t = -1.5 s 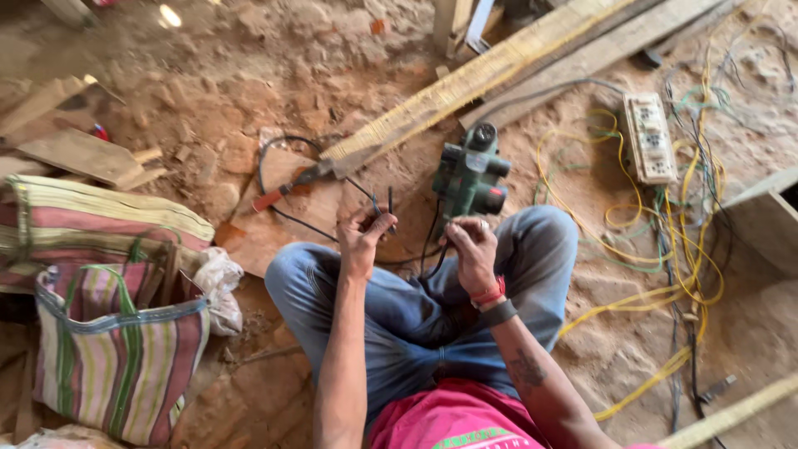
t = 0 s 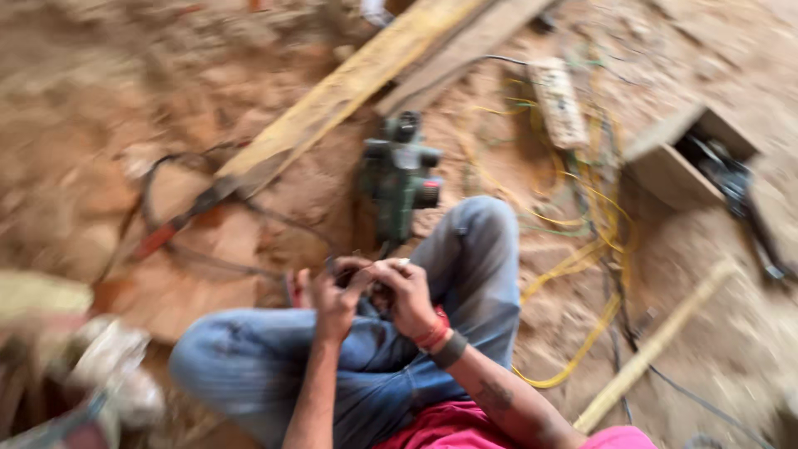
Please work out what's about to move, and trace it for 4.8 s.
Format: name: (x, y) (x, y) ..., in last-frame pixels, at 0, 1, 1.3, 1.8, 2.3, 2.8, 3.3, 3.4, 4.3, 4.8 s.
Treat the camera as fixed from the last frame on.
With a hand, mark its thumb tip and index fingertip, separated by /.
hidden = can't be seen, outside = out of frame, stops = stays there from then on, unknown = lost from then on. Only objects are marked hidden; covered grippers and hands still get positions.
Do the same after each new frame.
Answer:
grey extension board cable: (405, 100) (340, 182) (342, 196) (338, 196) (352, 183) (356, 189) (358, 188) (359, 185) (343, 177) (337, 163)
left hand: (368, 271)/(365, 265) (326, 242)/(335, 232) (316, 245)/(321, 232) (314, 246)/(314, 239) (309, 253)/(308, 243) (309, 253)/(308, 244) (308, 255)/(305, 245) (308, 255)/(305, 246) (325, 252)/(330, 246) (329, 246)/(332, 238)
right hand: (381, 265)/(376, 273) (530, 398)/(503, 423) (529, 414)/(521, 428) (529, 419)/(530, 425) (544, 436)/(539, 428) (556, 424)/(552, 417) (561, 415)/(550, 426) (562, 421)/(550, 427) (403, 273)/(383, 263) (396, 279)/(389, 268)

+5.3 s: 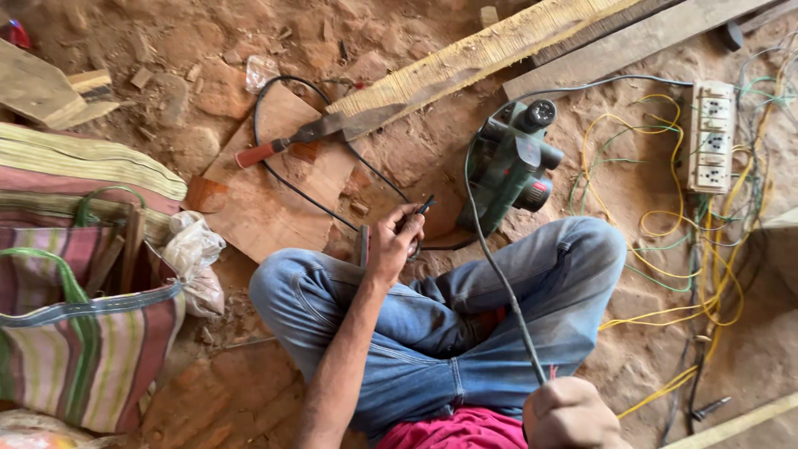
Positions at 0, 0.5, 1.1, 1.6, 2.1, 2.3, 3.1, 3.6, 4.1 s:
grey extension board cable: (468, 162) (469, 164) (470, 164) (452, 152) (445, 146) stops
left hand: (422, 217)/(426, 210) (423, 219)/(427, 212) (419, 218)/(424, 211) (418, 220)/(419, 214) (429, 227)/(429, 223) (439, 228)/(441, 226) (432, 218)/(429, 210) (412, 208)/(411, 205) (425, 219)/(421, 213)
right hand: outside outside outside (478, 250)/(480, 241) (443, 220)/(442, 214) (454, 215)/(450, 216) (464, 222)/(474, 218) (475, 221)/(464, 199) (465, 224)/(469, 185)

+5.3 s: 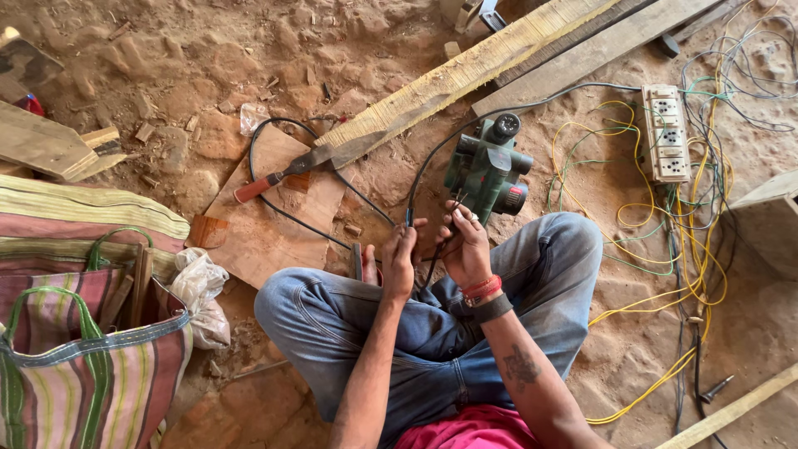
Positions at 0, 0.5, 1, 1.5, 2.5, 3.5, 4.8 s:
black planer power cord: (279, 211) (283, 213) (289, 218) (341, 171) (340, 179) (337, 180) (350, 196)
grey extension board cable: (431, 155) (432, 154) (439, 165) (432, 171) (422, 170) (420, 167) hidden
left hand: (412, 226)/(424, 219) (423, 236)/(421, 232) (455, 304)/(459, 300) (480, 427)/(495, 432) (509, 424)/(495, 418) (476, 424)/(475, 430) (425, 330)/(426, 345)
right hand: (459, 213)/(452, 204) (436, 223)/(435, 213) (502, 283)/(497, 267) (550, 289)/(527, 280) (536, 276)/(516, 278) (523, 258)/(505, 266) (469, 254)/(466, 244)

